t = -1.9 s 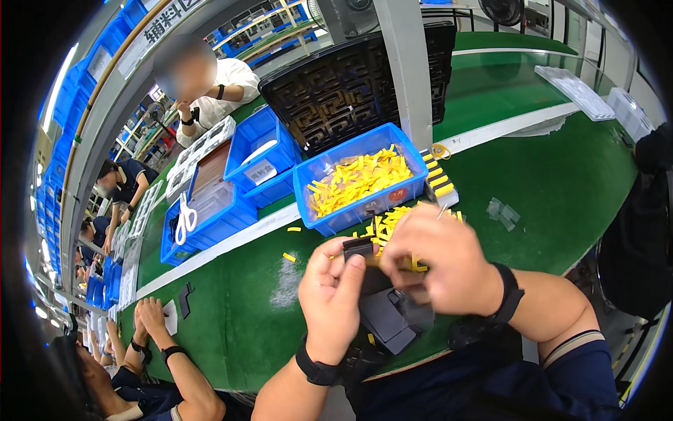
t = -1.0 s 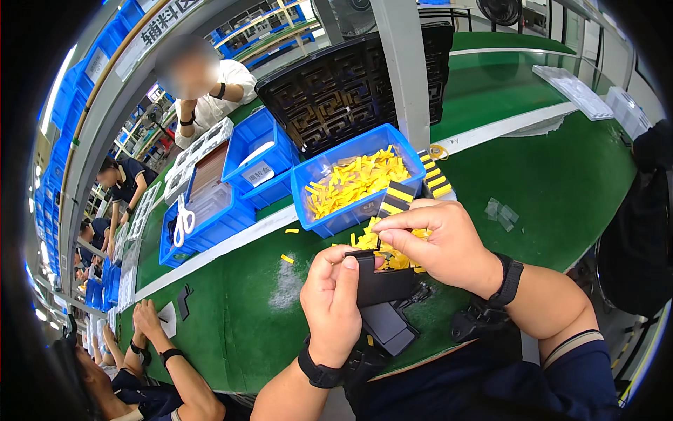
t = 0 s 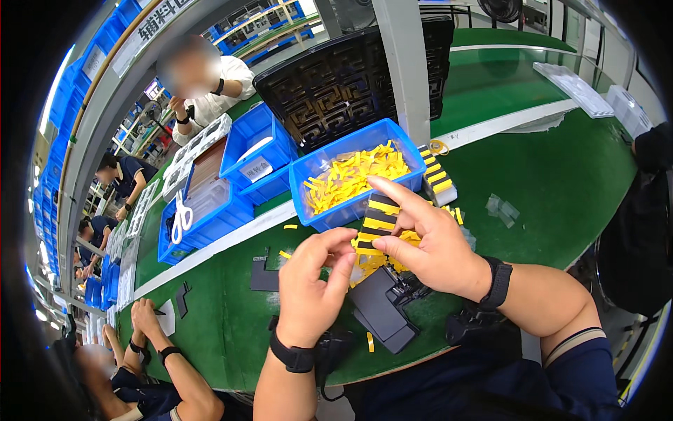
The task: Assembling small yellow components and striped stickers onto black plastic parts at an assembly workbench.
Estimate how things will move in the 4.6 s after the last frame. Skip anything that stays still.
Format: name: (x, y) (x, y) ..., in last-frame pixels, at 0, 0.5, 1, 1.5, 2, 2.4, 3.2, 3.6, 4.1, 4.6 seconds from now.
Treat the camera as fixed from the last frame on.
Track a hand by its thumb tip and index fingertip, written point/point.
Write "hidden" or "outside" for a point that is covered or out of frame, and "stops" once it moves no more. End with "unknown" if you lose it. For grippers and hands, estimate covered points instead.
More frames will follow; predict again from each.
black L-shaped plastic part: (379, 303) (379, 303) (387, 302) (386, 286) (387, 288) (385, 282) (390, 284) (389, 286) (384, 285) (375, 281)
yellow-black striped sticker sheet: (377, 223) (380, 219) (387, 232) (396, 244) (392, 245) (383, 241) (385, 231) (397, 240) (380, 276) (394, 268)
left hand: (345, 259)/(342, 236) (350, 255)/(349, 242) (400, 323)/(381, 263) (376, 268)/(372, 253) (378, 269)/(370, 250) (368, 265)/(358, 246) (374, 266)/(372, 246) (371, 267)/(371, 248) (367, 266)/(366, 246) (363, 261)/(360, 242)
right hand: (382, 243)/(372, 177) (385, 235)/(380, 193) (385, 240)/(379, 226) (390, 244)/(384, 236) (382, 251)/(384, 239) (386, 251)/(389, 234) (389, 239)/(392, 227) (389, 245)/(389, 236) (399, 263)/(390, 256) (386, 265)/(382, 256)

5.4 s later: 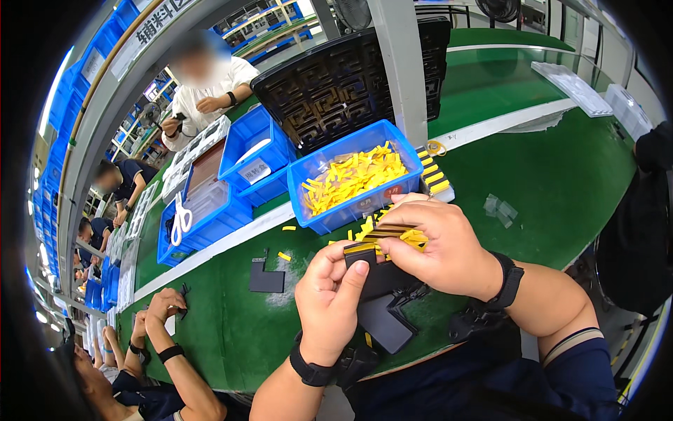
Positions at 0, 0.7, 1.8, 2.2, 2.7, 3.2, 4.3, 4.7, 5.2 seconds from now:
black L-shaped plastic part: (379, 277) (372, 288) (310, 274) (265, 279) stops
black L-shaped plastic part: (386, 321) (386, 321) (386, 321) (386, 321) (386, 321) (382, 300) (384, 291) (382, 285) (371, 282)
yellow-black striped sticker sheet: (391, 232) (385, 210) (385, 198) (370, 233) (387, 218) (387, 243) (386, 247) (378, 246) (375, 273)
left hand: (363, 264)/(358, 243) (344, 259)/(352, 251) (296, 246)/(303, 245) (334, 256)/(325, 232) (351, 266)/(342, 254) (391, 312)/(376, 269) (376, 272)/(372, 254) (366, 266)/(360, 248) (359, 264)/(359, 242)
right hand: (388, 246)/(387, 235) (394, 239)/(377, 206) (385, 232)/(376, 215) (381, 251)/(366, 185) (386, 224)/(382, 216) (378, 252)/(377, 241) (383, 255)/(383, 242) (386, 252)/(388, 242) (384, 265)/(381, 262)

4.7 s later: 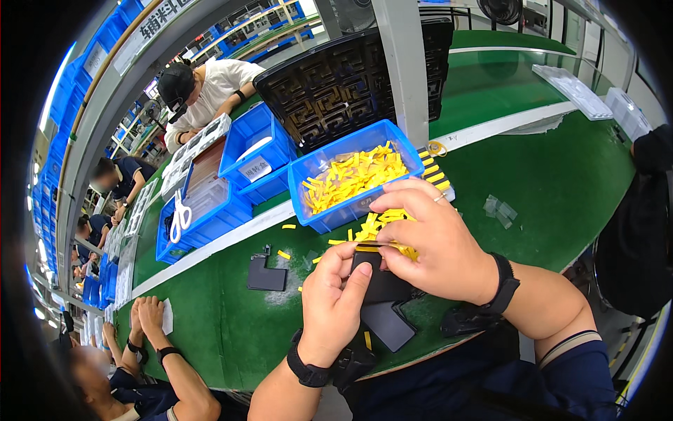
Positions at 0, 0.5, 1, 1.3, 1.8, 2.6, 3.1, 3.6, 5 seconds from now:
black L-shaped plastic part: (383, 283) (373, 279) (375, 283) (374, 275) (379, 274) (376, 280) (377, 281) (279, 273) hidden
black L-shaped plastic part: (387, 324) (387, 324) (387, 324) (387, 324) (387, 324) (387, 324) (387, 324) (387, 324) (379, 295)
yellow-black striped sticker sheet: (379, 245) (376, 271) (385, 268) (390, 228) (395, 238) (397, 197) (391, 203) (391, 216) (379, 240)
left hand: (366, 265)/(360, 247) (360, 262)/(359, 241) (364, 268)/(357, 236) (356, 262)/(352, 235) (363, 264)/(353, 238) (350, 260)/(351, 240) (350, 258)/(350, 241) (260, 250)/(261, 239) (386, 295)/(376, 265)
right hand: (386, 251)/(389, 241) (385, 264)/(382, 261) (386, 255)/(385, 252) (390, 235)/(389, 227) (387, 244)/(391, 237) (388, 226)/(378, 214) (385, 228)/(377, 220) (390, 227)/(372, 206) (381, 244)/(375, 230)

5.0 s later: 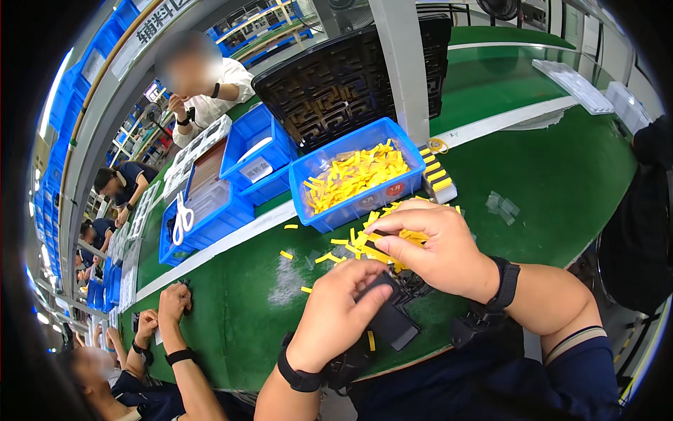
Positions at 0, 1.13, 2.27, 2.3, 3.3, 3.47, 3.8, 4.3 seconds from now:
black L-shaped plastic part: (381, 295) (386, 287) (376, 275) (376, 275) (381, 278) (379, 276) (374, 279) hidden
yellow-black striped sticker sheet: (381, 239) (379, 242) (386, 232) (386, 228) (391, 200) (392, 204) (388, 216) (375, 240)
left hand: (388, 293)/(379, 264) (370, 265)/(363, 248) (359, 262)/(353, 235) (357, 261)/(353, 236) (359, 263)/(356, 244) (357, 261)/(354, 242) (349, 260)/(346, 244) (315, 254)/(304, 232)
right hand: (383, 243)/(376, 229) (384, 250)/(388, 239) (391, 241)/(395, 235) (393, 238)/(395, 232) (393, 224)/(383, 212) (388, 228)/(380, 220) (391, 226)/(380, 219) (381, 251)/(357, 215)

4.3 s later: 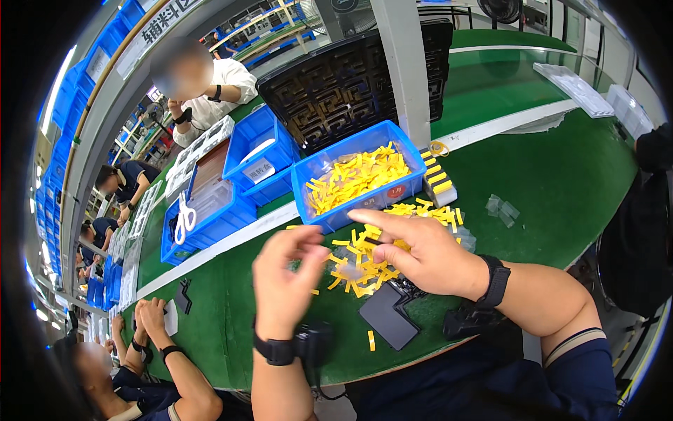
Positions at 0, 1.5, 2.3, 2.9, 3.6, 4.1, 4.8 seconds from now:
black L-shaped plastic part: (388, 313) (387, 290) (385, 283) (376, 277) stops
left hand: (316, 255)/(306, 233) (373, 270)/(365, 251) (365, 263)/(358, 249) (359, 260)/(353, 243) (364, 262)/(358, 242) (350, 257)/(352, 244) (354, 258)/(358, 245)
right hand: (382, 252)/(358, 216) (384, 249)/(381, 240) (386, 253)/(388, 245) (381, 263)/(382, 258) (388, 246)/(391, 242) (400, 224)/(386, 210) (386, 235)/(381, 232)

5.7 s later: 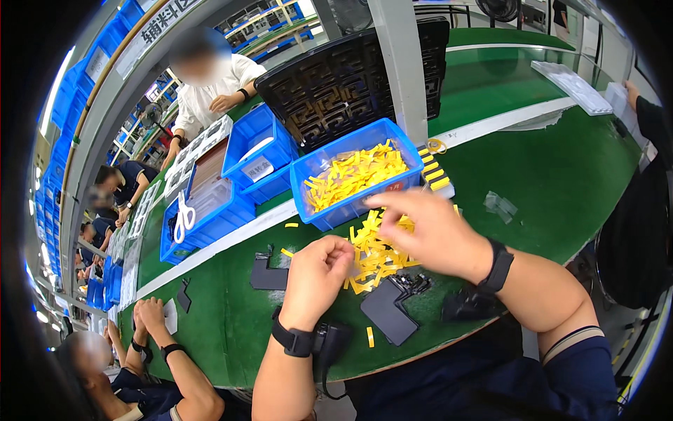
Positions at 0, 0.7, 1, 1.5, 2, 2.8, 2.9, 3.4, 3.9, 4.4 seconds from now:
black L-shaped plastic part: (388, 308) (388, 308) (388, 308) (388, 308) (398, 307) (383, 282) (384, 282) (384, 282) (374, 277) (381, 283)
yellow-black striped sticker sheet: (433, 169) (426, 155) (417, 152) (394, 195) (392, 205) (396, 239) (396, 238) (392, 244) (378, 275) (417, 217)
left hand: (351, 259)/(350, 249) (346, 250)/(345, 247) (359, 252)/(357, 246) (348, 248)/(343, 236) (411, 328)/(388, 273) (370, 263)/(370, 244) (370, 263)/(370, 243) (370, 262)/(367, 241) (358, 261)/(358, 240) (368, 262)/(364, 243)
right hand: (388, 227)/(372, 201) (433, 155)/(439, 158) (417, 152)/(421, 159) (388, 197)/(389, 206) (383, 221)/(380, 217) (385, 239)/(381, 233) (384, 239)/(380, 233) (382, 246)/(380, 234) (390, 250)/(383, 240) (400, 231)/(400, 223)

